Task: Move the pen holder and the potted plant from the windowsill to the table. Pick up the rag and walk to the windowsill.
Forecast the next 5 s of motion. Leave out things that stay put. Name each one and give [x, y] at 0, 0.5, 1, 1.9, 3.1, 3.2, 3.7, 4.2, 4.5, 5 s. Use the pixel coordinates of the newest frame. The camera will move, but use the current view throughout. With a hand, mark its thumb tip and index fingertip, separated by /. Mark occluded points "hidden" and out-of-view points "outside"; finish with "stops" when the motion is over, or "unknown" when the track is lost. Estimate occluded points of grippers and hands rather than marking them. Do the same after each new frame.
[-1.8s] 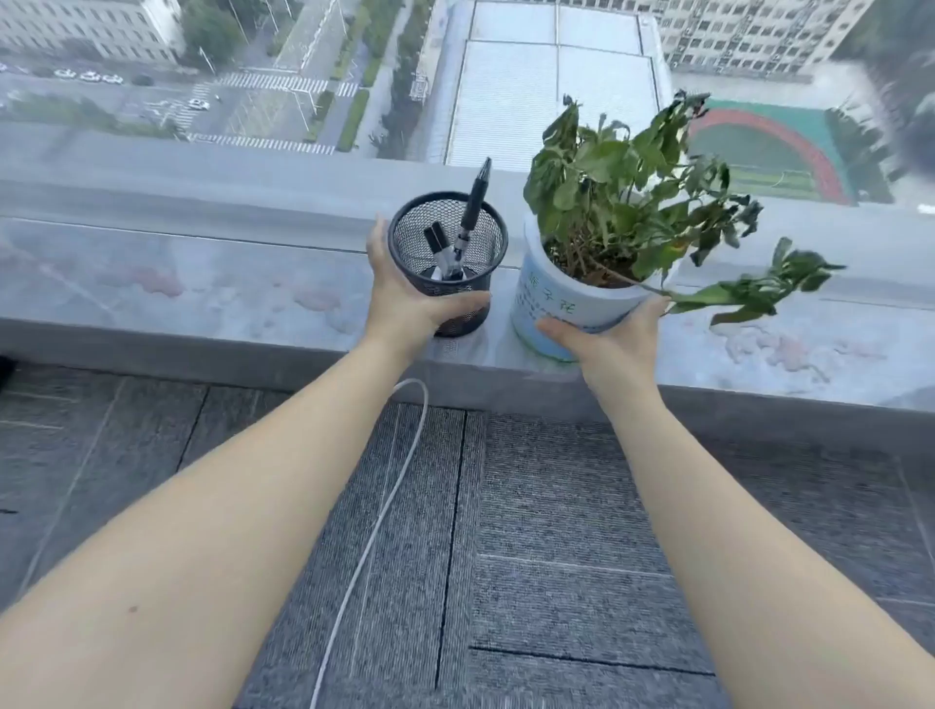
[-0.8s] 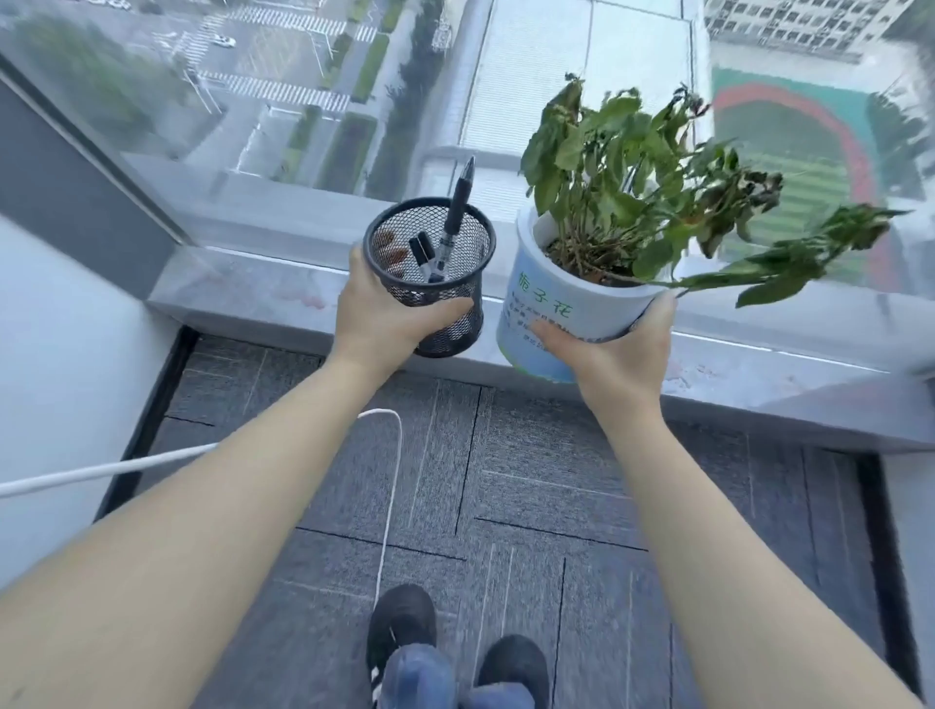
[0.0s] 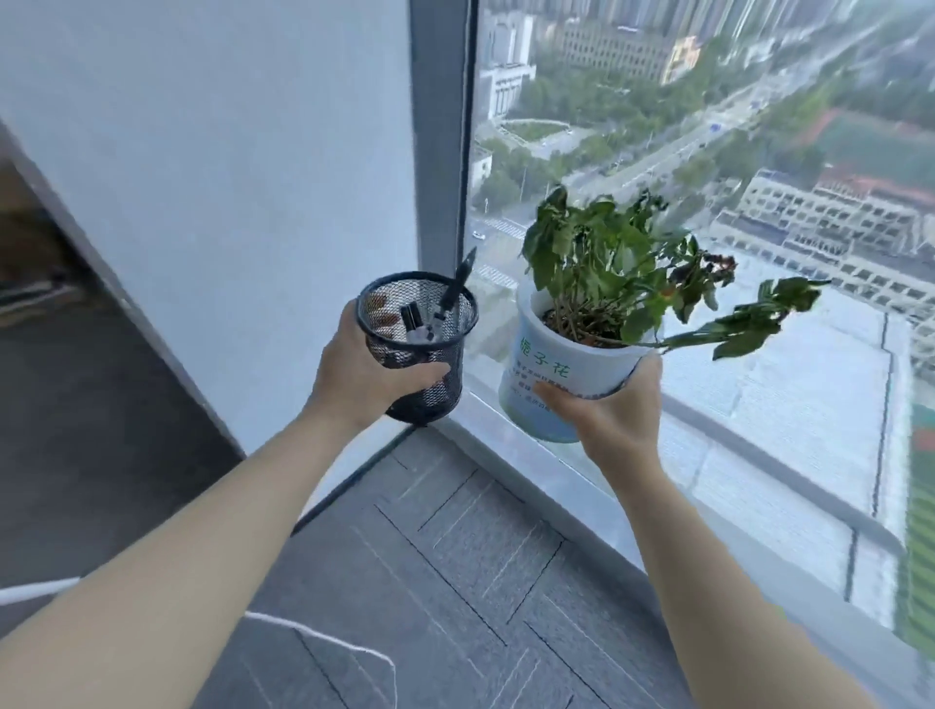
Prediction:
black mesh pen holder: [418, 346] outside hidden hidden hidden hidden hidden hidden hidden hidden
potted plant in blue-white pot: [587, 327] outside hidden hidden hidden hidden hidden hidden hidden hidden
left hand: [450, 374]/[403, 302] outside unknown
right hand: [531, 387]/[603, 343] outside unknown

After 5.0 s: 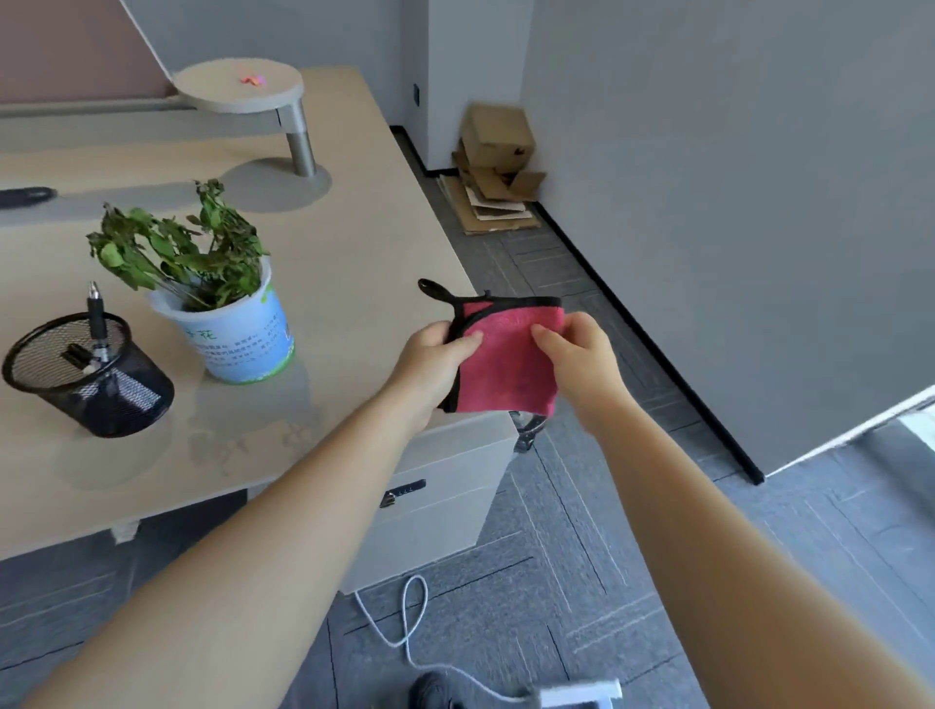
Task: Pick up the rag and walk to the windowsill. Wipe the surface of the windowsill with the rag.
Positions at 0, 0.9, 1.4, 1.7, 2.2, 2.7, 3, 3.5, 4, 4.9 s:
pink rag with black trim: [505, 355] outside outside outside outside outside outside outside outside outside
left hand: [484, 331]/[489, 333] outside outside outside outside outside outside outside outside [926, 444]/[924, 435]
right hand: [533, 324]/[539, 333] outside outside outside outside outside outside outside outside outside

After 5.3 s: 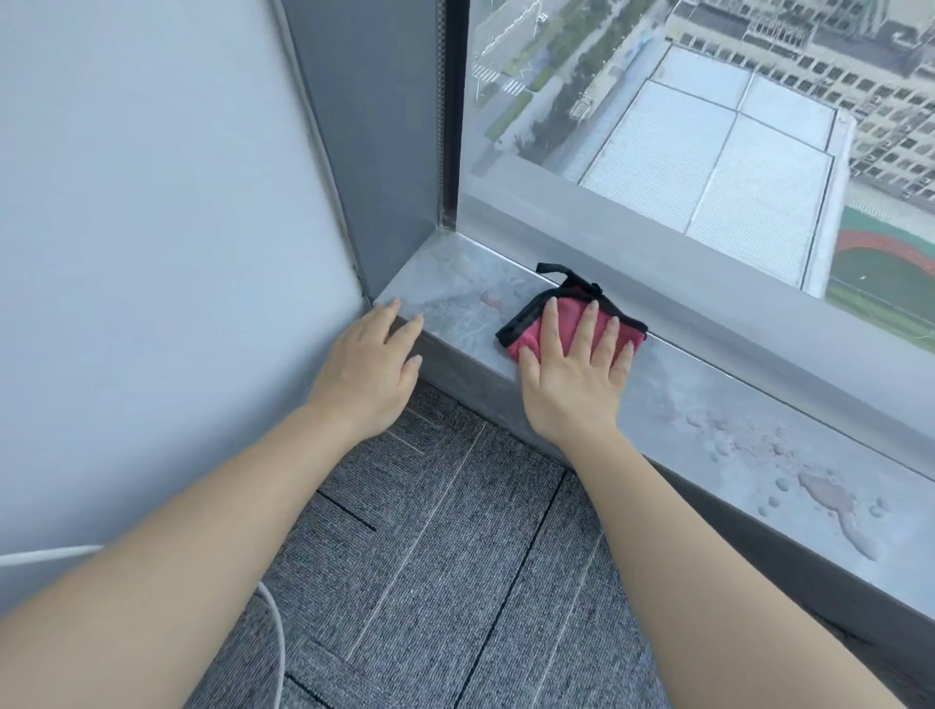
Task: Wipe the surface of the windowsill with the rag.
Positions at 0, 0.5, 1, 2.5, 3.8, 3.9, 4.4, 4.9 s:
pink rag with black trim: [573, 329] [523, 311] [451, 261] [579, 328] [571, 352] [581, 377] [680, 383] [676, 432]
left hand: [416, 351]/[416, 308] [395, 337]/[389, 291] [371, 301]/[375, 273] [422, 323]/[429, 285] [490, 347]/[505, 309] [498, 346]/[506, 311] [533, 359]/[547, 326] [586, 380]/[591, 341]
right hand: [525, 344]/[552, 298] [495, 333]/[501, 284] [426, 277]/[440, 230] [530, 336]/[564, 298] [541, 365]/[541, 321] [554, 394]/[551, 344] [618, 362]/[676, 343] [648, 467]/[639, 395]

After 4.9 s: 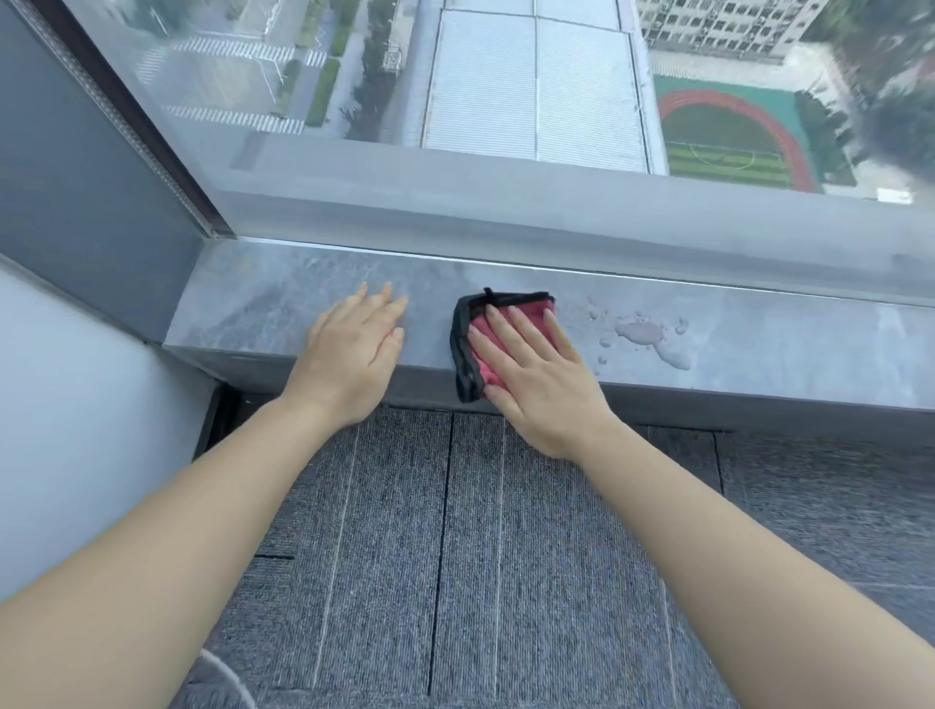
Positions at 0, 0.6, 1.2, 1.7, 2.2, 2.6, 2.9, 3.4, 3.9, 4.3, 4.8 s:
pink rag with black trim: [503, 338] [591, 297] [657, 331] [598, 333] [691, 317] [694, 351] [775, 330] [731, 359] [821, 333] [795, 361] [807, 323]
left hand: [399, 328]/[403, 288] [449, 343]/[449, 299] [520, 374]/[510, 332] [522, 375]/[515, 328] [565, 371]/[548, 325] [616, 384]/[577, 339] [648, 382]/[601, 338] [651, 397]/[610, 376] [694, 413]/[668, 384] [698, 412]/[671, 380] [736, 409]/[681, 363]
right hand: [485, 380]/[467, 319] [535, 304]/[571, 263] [613, 351]/[633, 306] [572, 358]/[566, 309] [633, 315]/[671, 286] [685, 386]/[649, 330] [724, 340]/[749, 302] [716, 392]/[678, 341] [769, 339]/[790, 300] [779, 391]/[745, 345] [769, 334]/[774, 292]

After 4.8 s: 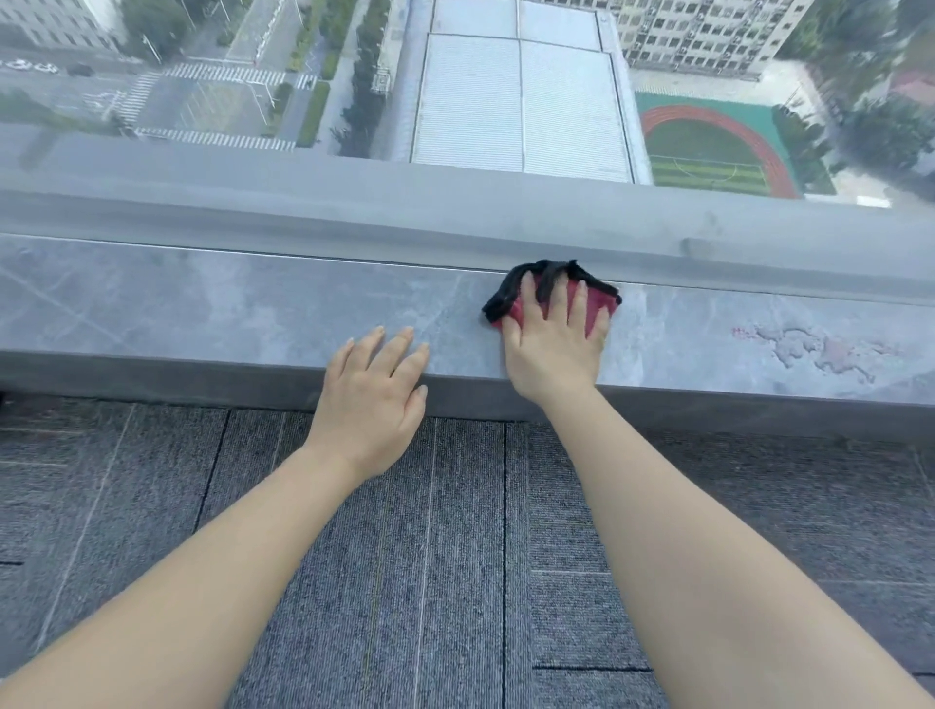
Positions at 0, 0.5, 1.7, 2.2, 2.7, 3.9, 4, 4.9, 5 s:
pink rag with black trim: [552, 301] [619, 334] [650, 337] [707, 313] [764, 334] [764, 318] [766, 331] [819, 331] [851, 345]
left hand: [425, 385]/[421, 345] [526, 372]/[536, 325] [578, 342]/[556, 291] [599, 349]/[565, 293] [596, 349]/[565, 296] [653, 354]/[635, 305] [656, 351]/[637, 303] [733, 361]/[722, 310] [736, 360]/[723, 311]
right hand: [509, 313]/[527, 272] [583, 354]/[594, 311] [625, 359]/[612, 317] [659, 316]/[692, 287] [735, 359]/[729, 311] [738, 337]/[740, 290] [750, 355]/[737, 305] [798, 356]/[784, 308] [833, 372]/[814, 323]

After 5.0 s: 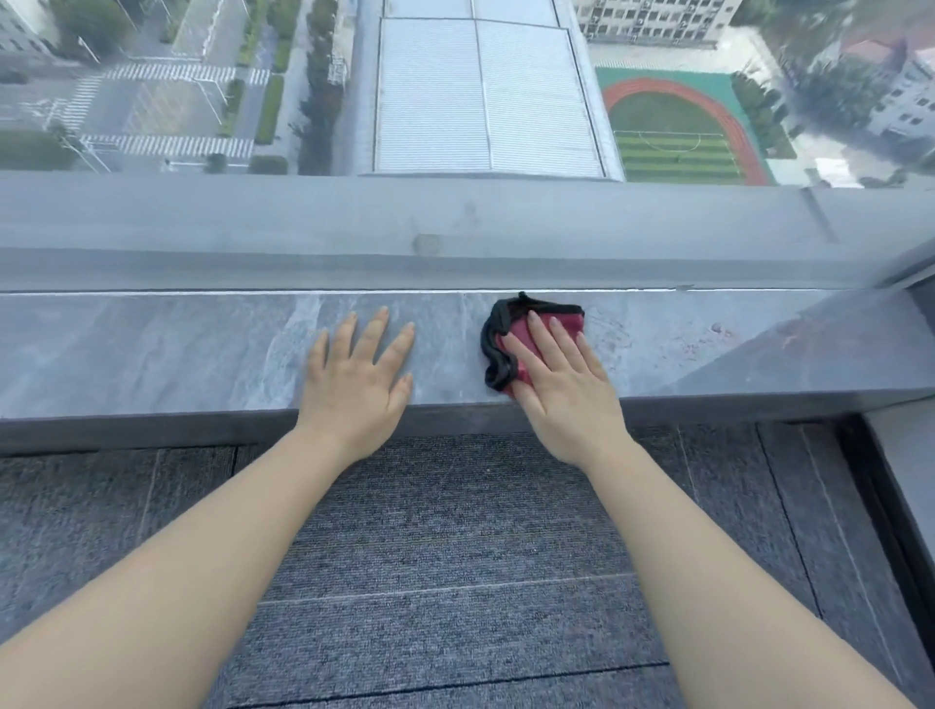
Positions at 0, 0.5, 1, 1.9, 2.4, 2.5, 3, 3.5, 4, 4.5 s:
pink rag with black trim: [533, 339] [611, 311] [610, 353] [667, 342] [591, 328] [605, 350] [731, 325] [659, 333] [728, 311] [712, 354]
left hand: [411, 366]/[409, 313] [442, 365]/[437, 316] [490, 358]/[494, 309] [508, 361]/[513, 310] [503, 354]/[496, 306] [518, 347]/[505, 302] [569, 356]/[563, 306] [569, 356]/[564, 305] [570, 355]/[567, 304] [589, 355]/[585, 307]
right hand: [512, 370]/[504, 318] [556, 304]/[613, 287] [571, 375]/[591, 331] [638, 368]/[641, 324] [570, 357]/[557, 309] [598, 381]/[574, 336] [677, 329]/[728, 305] [645, 358]/[628, 315] [681, 307]/[727, 290] [691, 381]/[682, 334]

